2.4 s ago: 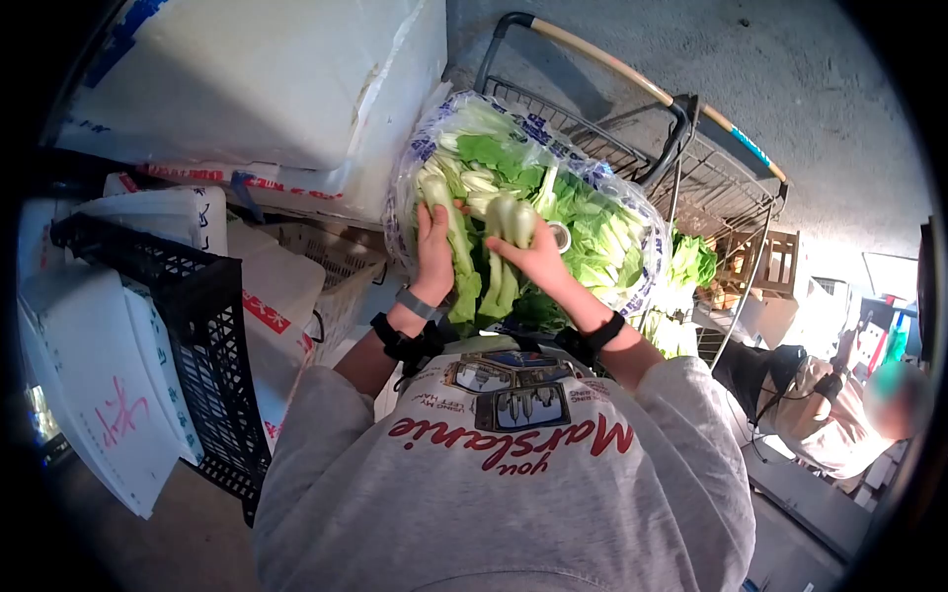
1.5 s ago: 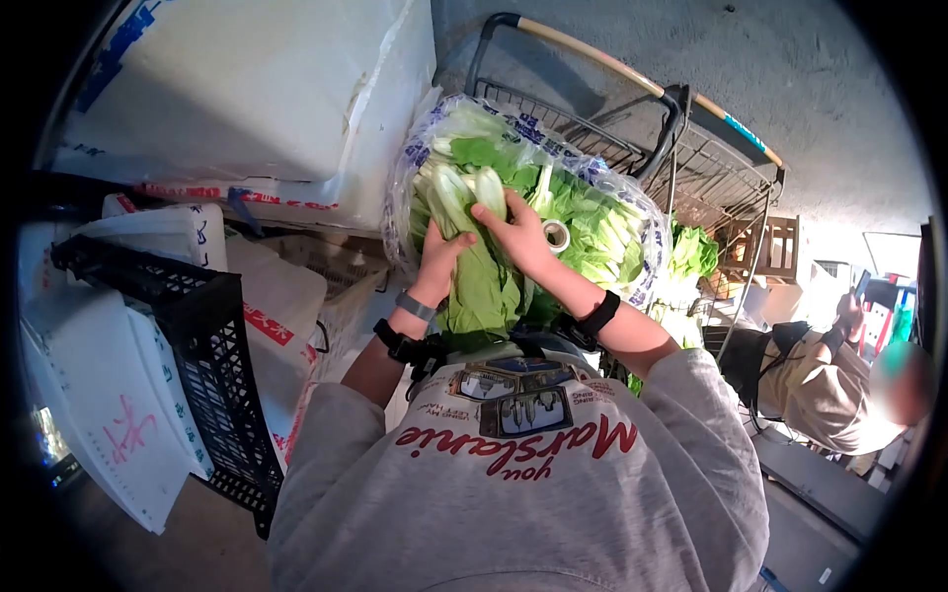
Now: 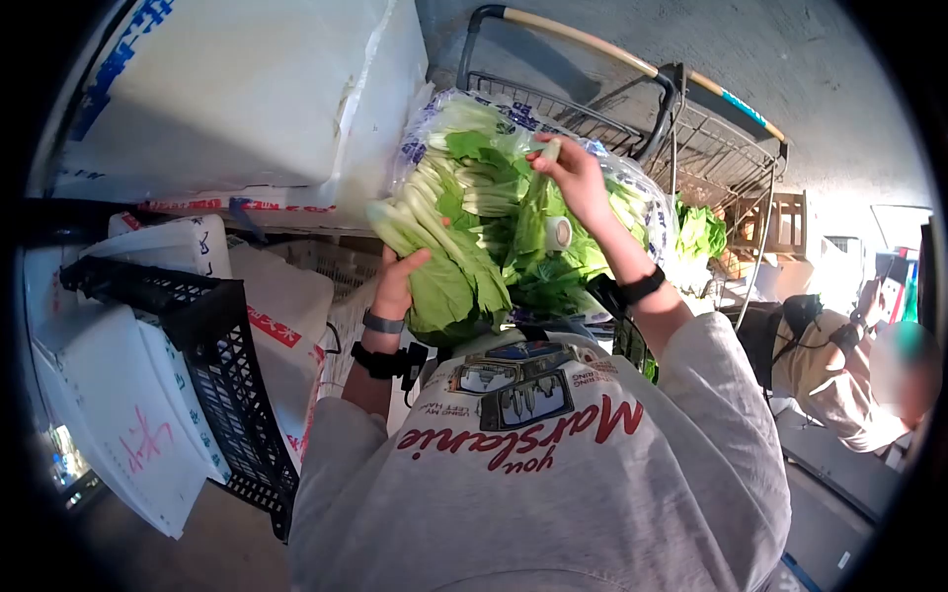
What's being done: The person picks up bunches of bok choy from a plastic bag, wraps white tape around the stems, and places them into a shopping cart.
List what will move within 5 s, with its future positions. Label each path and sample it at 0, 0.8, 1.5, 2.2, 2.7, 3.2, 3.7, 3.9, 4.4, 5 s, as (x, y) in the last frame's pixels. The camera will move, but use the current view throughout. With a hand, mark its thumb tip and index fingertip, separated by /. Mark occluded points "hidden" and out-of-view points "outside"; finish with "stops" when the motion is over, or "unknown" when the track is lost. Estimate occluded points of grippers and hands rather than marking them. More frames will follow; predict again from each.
bunch of bok choy: (441, 263) (456, 263) (423, 271) (434, 277) (447, 283) (474, 258) stops
left hand: (425, 245)/(423, 207) (446, 243)/(440, 212) (406, 255)/(401, 226) (418, 261)/(407, 218) (434, 280)/(440, 214) (490, 242)/(463, 195) (466, 221)/(458, 208) (446, 216)/(442, 209) (442, 214)/(443, 212) (461, 211)/(446, 198)
right hand: (535, 156)/(536, 133) (430, 188)/(427, 181) (445, 147)/(441, 125) (529, 107)/(521, 81) (538, 160)/(521, 135) (459, 222)/(480, 162) (460, 212)/(483, 167) (474, 190)/(461, 194) (477, 217)/(469, 206) (464, 210)/(468, 233)

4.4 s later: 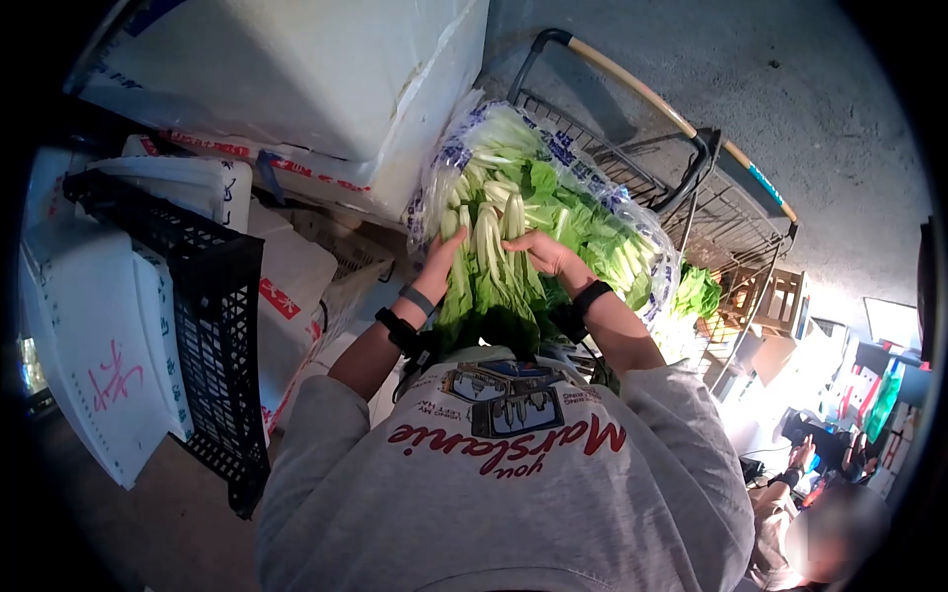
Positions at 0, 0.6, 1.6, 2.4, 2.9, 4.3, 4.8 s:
bunch of bok choy: (486, 272) (486, 273) (485, 277) (481, 263) (470, 274) (488, 251) (472, 257)
left hand: (466, 222)/(465, 219) (486, 223)/(473, 207) (470, 247)/(476, 201) (470, 201)/(467, 195) (475, 198)/(466, 186) (486, 207)/(467, 190) (453, 216)/(453, 192)
right hand: (502, 234)/(494, 220) (491, 224)/(486, 246) (517, 233)/(499, 222) (499, 234)/(506, 210) (493, 304)/(490, 273) (491, 186)/(488, 189) (599, 194)/(582, 190)

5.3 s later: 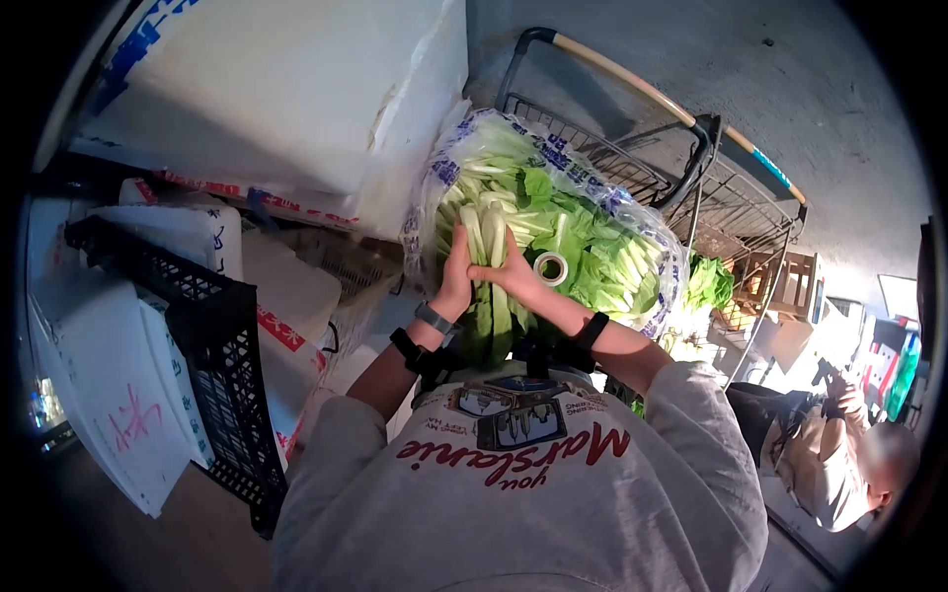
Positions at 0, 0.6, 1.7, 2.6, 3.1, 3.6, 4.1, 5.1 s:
bunch of bok choy: (489, 281) (488, 275) (451, 276) (471, 295) (491, 283) (442, 312) (484, 348) (552, 330)
roll of white tape: (550, 268) (550, 268) (550, 268) (550, 268) (550, 268) (550, 268) (579, 283) (620, 309)
left hand: (455, 224)/(470, 209) (494, 254)/(473, 225) (438, 257)/(441, 237) (459, 283)/(467, 250) (497, 263)/(491, 240) (410, 301)/(421, 275) (458, 340)/(472, 302) (560, 305)/(557, 278)
right hand: (468, 266)/(490, 211) (476, 230)/(497, 199) (478, 173)/(475, 153) (494, 225)/(485, 226) (516, 214)/(501, 205) (563, 255)/(558, 234) (593, 298)/(584, 245) (626, 320)/(611, 278)

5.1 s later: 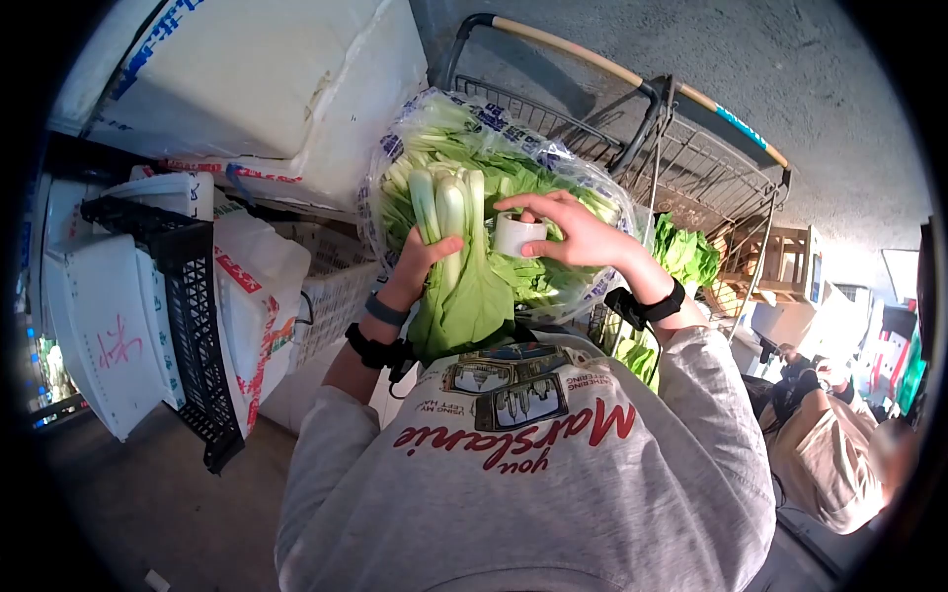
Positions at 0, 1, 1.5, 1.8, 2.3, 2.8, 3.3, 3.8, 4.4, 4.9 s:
bunch of bok choy: (458, 263) (488, 278) (517, 290) (495, 279) (473, 267) (512, 285) (512, 294) (432, 238) (511, 291) (498, 293)
roll of white tape: (518, 235) (475, 187) (511, 228) (515, 229) (522, 230) (473, 215) (488, 238) (511, 232) (481, 230) (502, 261)
left hand: (460, 236)/(462, 214) (522, 256)/(522, 206) (532, 317)/(540, 267) (515, 286)/(510, 245) (482, 237)/(475, 219) (515, 302)/(532, 266) (513, 324)/(518, 282) (436, 229)/(439, 223) (513, 312)/(513, 279) (501, 324)/(495, 279)
right hand: (530, 249)/(504, 204) (488, 218)/(465, 190) (533, 235)/(497, 227) (531, 246)/(510, 230) (532, 257)/(512, 218) (483, 213)/(461, 209) (503, 256)/(477, 245) (520, 244)/(499, 202) (490, 230)/(464, 219) (513, 264)/(497, 250)

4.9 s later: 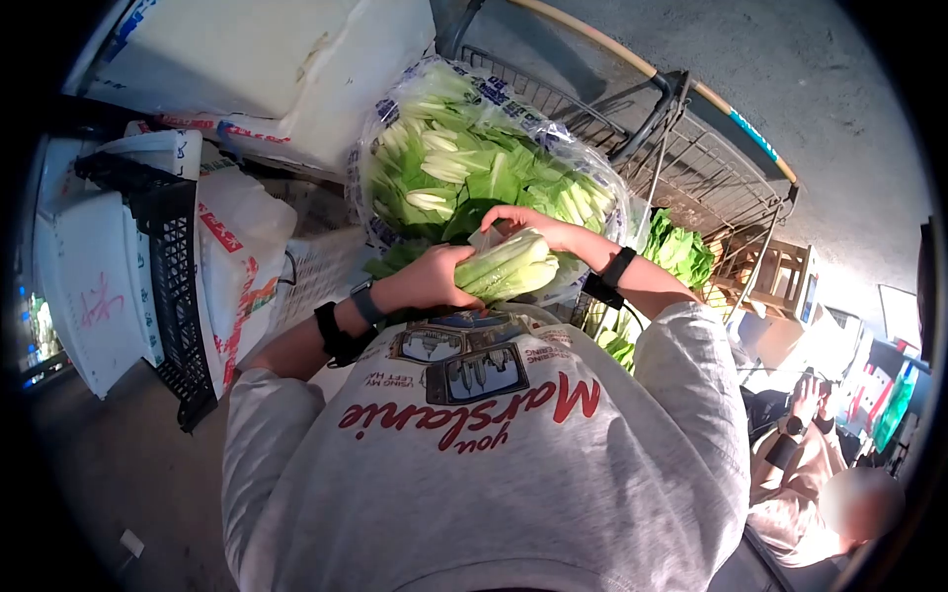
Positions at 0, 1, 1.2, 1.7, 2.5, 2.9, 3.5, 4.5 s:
bunch of bok choy: (477, 271) (443, 225) (430, 237) (449, 244) (453, 225) (420, 225) (459, 214) (473, 225)
roll of white tape: (486, 238) (457, 162) (465, 193) (468, 181) (474, 160) (472, 159) (468, 158) (508, 222)
left hand: (476, 304)/(476, 257) (458, 251)/(461, 196) (444, 262)/(445, 207) (451, 262)/(447, 197) (458, 251)/(466, 188) (434, 245)/(424, 170) (470, 237)/(464, 186) (483, 226)/(468, 181)
right hand: (496, 243)/(482, 227) (468, 167)/(441, 150) (481, 176)/(451, 174) (480, 208)/(464, 199) (488, 143)/(462, 136) (473, 221)/(459, 202) (481, 171)/(460, 142) (493, 214)/(490, 189)

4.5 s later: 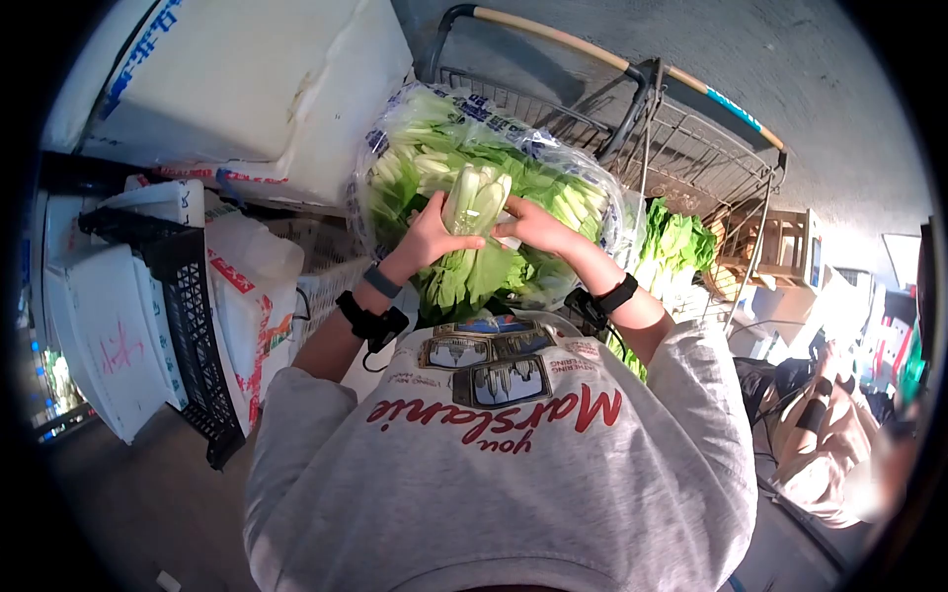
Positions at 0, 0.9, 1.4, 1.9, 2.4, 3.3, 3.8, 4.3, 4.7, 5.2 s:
bunch of bok choy: (471, 240) (391, 274) (502, 235) (704, 320) (706, 275) (669, 259) (695, 233) hidden hidden hidden
roll of white tape: (507, 232) hidden hidden (494, 210) (494, 210) (494, 210) (494, 210) (440, 191) (446, 192) (492, 213)
left hand: (482, 240)/(462, 198) (381, 309)/(416, 246) (483, 185)/(495, 191) (706, 292)/(700, 283) (686, 286)/(702, 295) (659, 248)/(646, 247) (607, 198)/(615, 204) (411, 219)/(404, 209) (422, 225)/(414, 210) (459, 243)/(446, 226)
right hand: (490, 227)/(484, 204) (534, 164)/(526, 158) (543, 214)/(543, 187) (703, 320)/(704, 302) (691, 300)/(678, 288) (666, 279)/(690, 270) (643, 201)/(652, 182) (435, 202)/(432, 167) (441, 195)/(434, 170) (493, 231)/(474, 197)

